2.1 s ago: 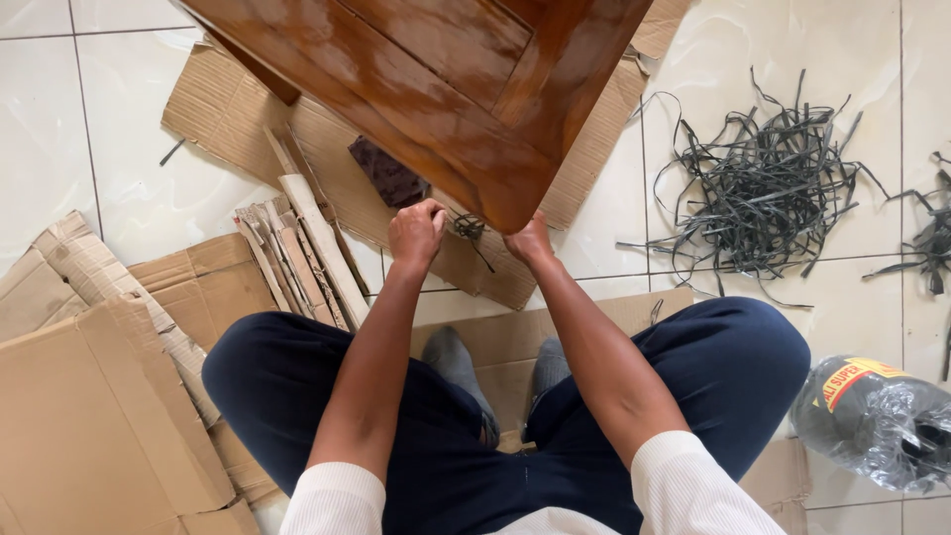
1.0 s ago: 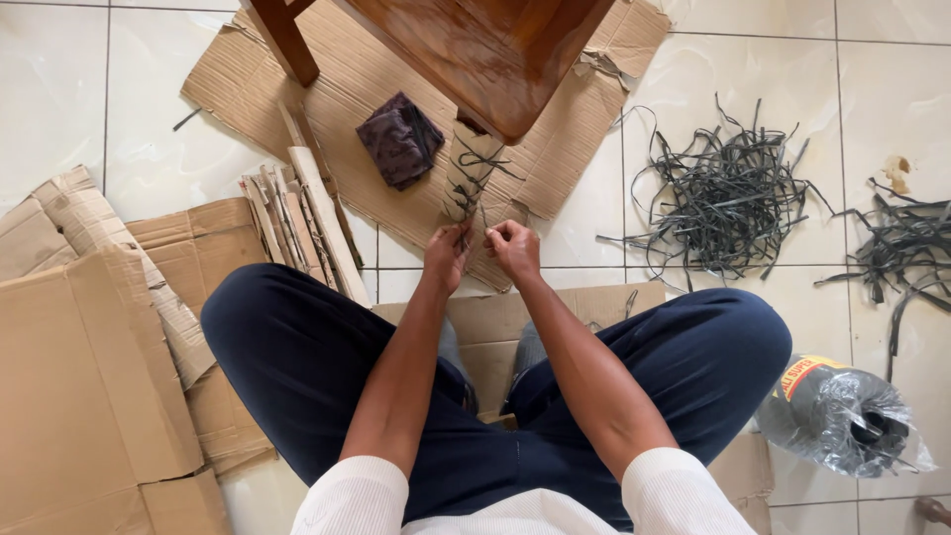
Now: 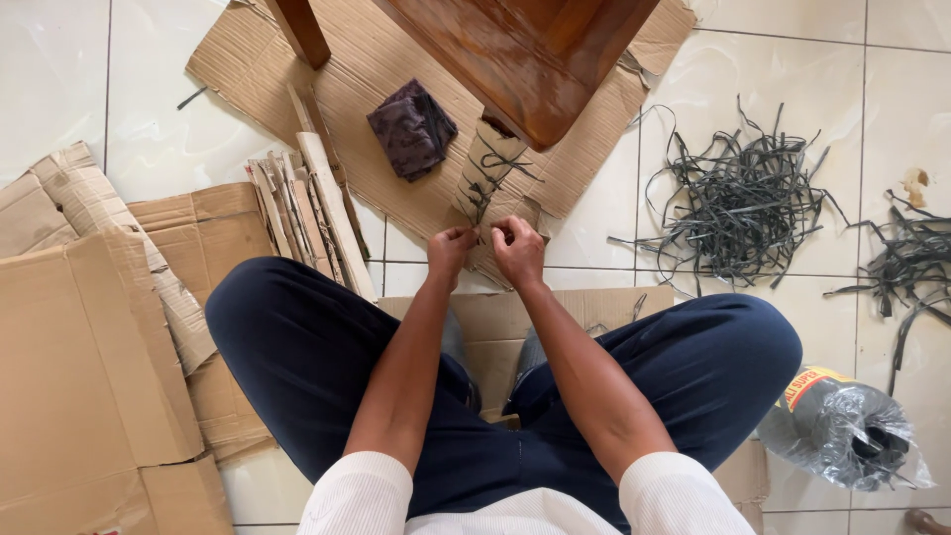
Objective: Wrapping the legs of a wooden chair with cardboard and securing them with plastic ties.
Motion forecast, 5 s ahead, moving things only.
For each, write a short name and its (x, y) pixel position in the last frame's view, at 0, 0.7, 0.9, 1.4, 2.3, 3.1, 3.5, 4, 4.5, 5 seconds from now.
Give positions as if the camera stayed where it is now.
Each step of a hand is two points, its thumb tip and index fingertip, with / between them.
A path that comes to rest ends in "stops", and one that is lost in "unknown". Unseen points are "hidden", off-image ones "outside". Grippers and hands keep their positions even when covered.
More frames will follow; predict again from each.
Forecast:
left hand: (477, 230)/(477, 234) (472, 237)/(474, 231) (470, 235)/(471, 232) (470, 233)/(462, 234) (462, 219)/(465, 220) (463, 231)/(460, 220) (463, 232)/(459, 228) (454, 231)/(451, 229) (452, 223)/(447, 222) (457, 230)/(455, 231)
right hand: (495, 227)/(495, 226) (479, 218)/(485, 220) (479, 221)/(483, 220) (475, 229)/(473, 224) (472, 223)/(474, 221) (467, 230)/(468, 225) (473, 236)/(472, 230) (489, 230)/(492, 230) (497, 224)/(501, 224) (483, 235)/(478, 229)

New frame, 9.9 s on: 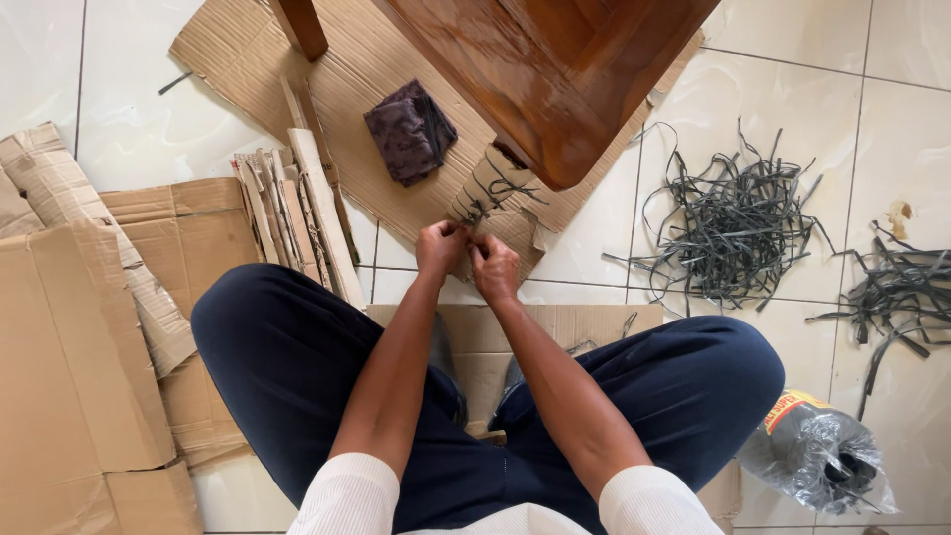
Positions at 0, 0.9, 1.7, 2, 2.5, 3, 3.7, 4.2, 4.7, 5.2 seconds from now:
wooden chair: (538, 68) (538, 68) (538, 68) (562, 22) outside outside outside outside outside (599, 13)
black plastic tie: (470, 226) (333, 186) stops
left hand: (466, 226)/(463, 230) (441, 208)/(437, 200) (413, 12)/outside (508, 82)/(417, 16) (505, 78)/(383, 21) outside (344, 6)/outside (312, 12)/outside (275, 11)/outside (272, 1)/outside
right hand: (472, 244)/(474, 239) (486, 271)/(484, 267) (720, 97)/(720, 61) (695, 91)/(735, 24) (706, 21)/outside outside outside outside outside/(825, 3) (808, 103)/(796, 108)

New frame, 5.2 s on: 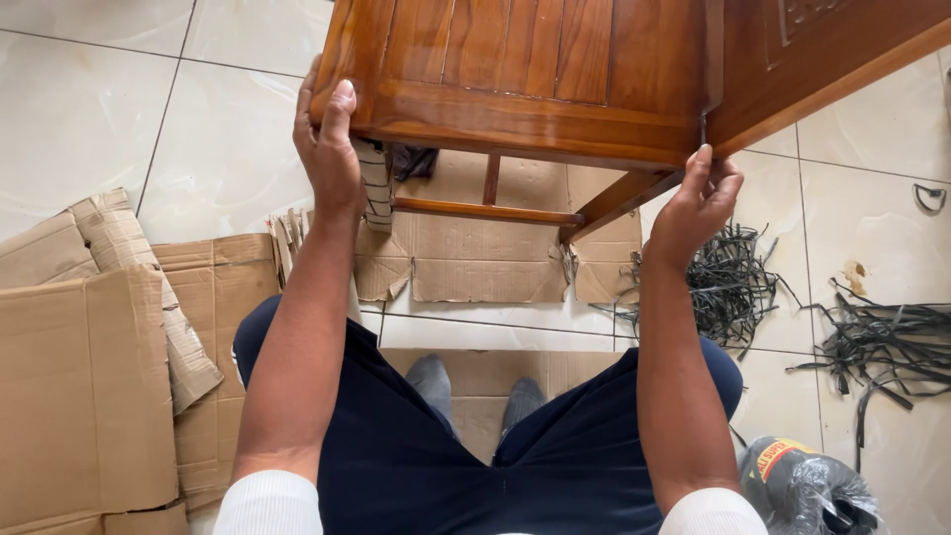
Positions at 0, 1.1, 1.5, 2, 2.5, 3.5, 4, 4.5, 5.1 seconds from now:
wooden chair: (550, 92) (554, 157) stops
plain folded cardboard strip: hidden hidden hidden (287, 346) (287, 346) (288, 328) (267, 308) (273, 313) (246, 306)
left hand: (345, 92)/(320, 72) (486, 352)/(482, 338) (498, 365)/(496, 354) (422, 356)/(412, 347) (321, 352)/(296, 348) (334, 351)/(323, 351) (306, 344)/(292, 342) (299, 355)/(269, 336) (283, 355)/(243, 328)
right hand: (707, 153)/(703, 158) (493, 370)/(496, 366) (500, 367)/(503, 361) (439, 375)/(444, 368) (419, 387)/(423, 378) stops

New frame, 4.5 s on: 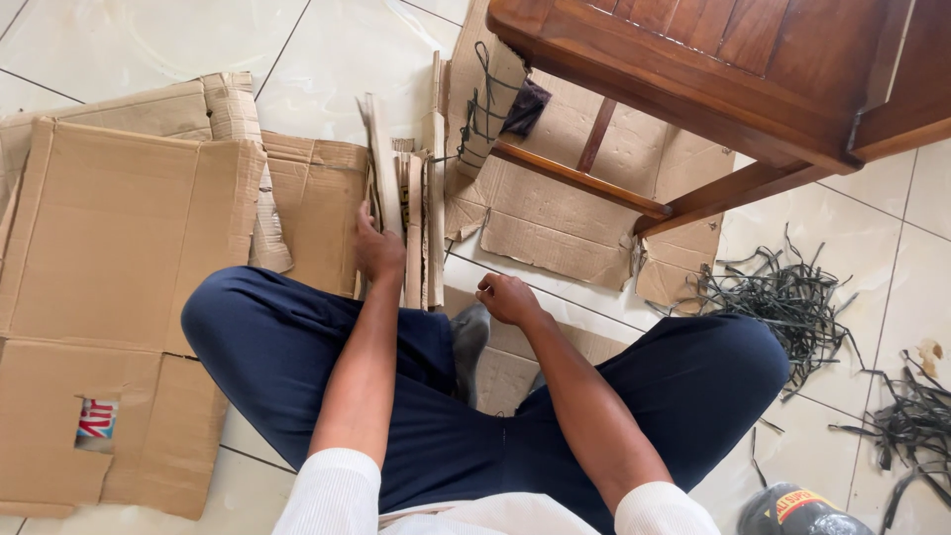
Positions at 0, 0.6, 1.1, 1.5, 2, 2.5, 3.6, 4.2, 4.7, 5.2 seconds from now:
plain folded cardboard strip: (382, 175) (361, 162) (407, 166) stops
printed folded cardboard strip: (406, 201) (406, 201) (412, 204) (416, 207) (415, 160) (462, 182) (649, 219) (611, 202) (605, 189) (610, 187)
left hand: (384, 228)/(365, 201) (374, 221)/(349, 184) (421, 243)/(400, 229) (448, 253)/(421, 243) (414, 203)/(407, 180) (448, 213)/(449, 188) (581, 203)/(617, 181) (562, 193)/(565, 185) (569, 186)/(575, 169) (580, 188)/(595, 159)
right hand: (478, 294)/(483, 290) (478, 295)/(484, 290) (480, 297)/(485, 291) (480, 296)/(485, 290) (482, 295)/(486, 289) (504, 241)/(506, 237) (682, 264)/(685, 239) (646, 227)/(663, 213) (647, 209)/(663, 191) (662, 232)/(671, 209)

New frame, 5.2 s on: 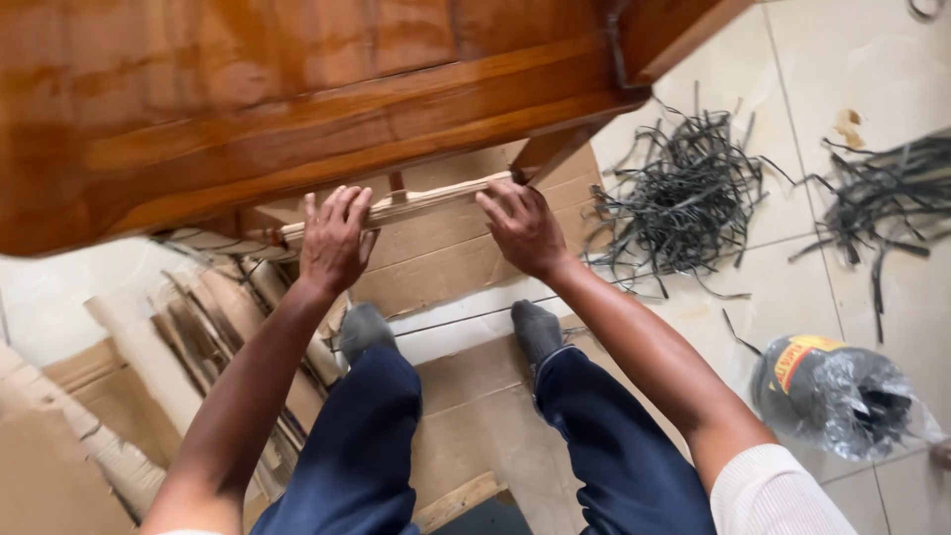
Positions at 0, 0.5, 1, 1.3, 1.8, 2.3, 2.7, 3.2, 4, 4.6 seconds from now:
printed folded cardboard strip: (409, 205) (387, 218) stops
black plastic tie: hidden (603, 207) (522, 213) (486, 233) (489, 234) (501, 236) (501, 253) (489, 251) (486, 238) (491, 226)
left hand: (377, 230)/(366, 190) (490, 262)/(505, 238) (495, 249)/(495, 233) (481, 241)/(483, 235) (487, 223)/(489, 223) (503, 212)/(504, 214) (489, 198)/(485, 195) (472, 219)/(467, 209) (487, 178)/(469, 161) (476, 177)/(474, 177)
right hand: (491, 225)/(481, 197) (596, 246)/(598, 229) (529, 255)/(529, 225) (496, 278)/(487, 251) (498, 255)/(500, 254) (504, 248)/(504, 230) (504, 246)/(502, 253) (500, 224)/(492, 220) (486, 213)/(481, 212) (489, 174)/(481, 184)

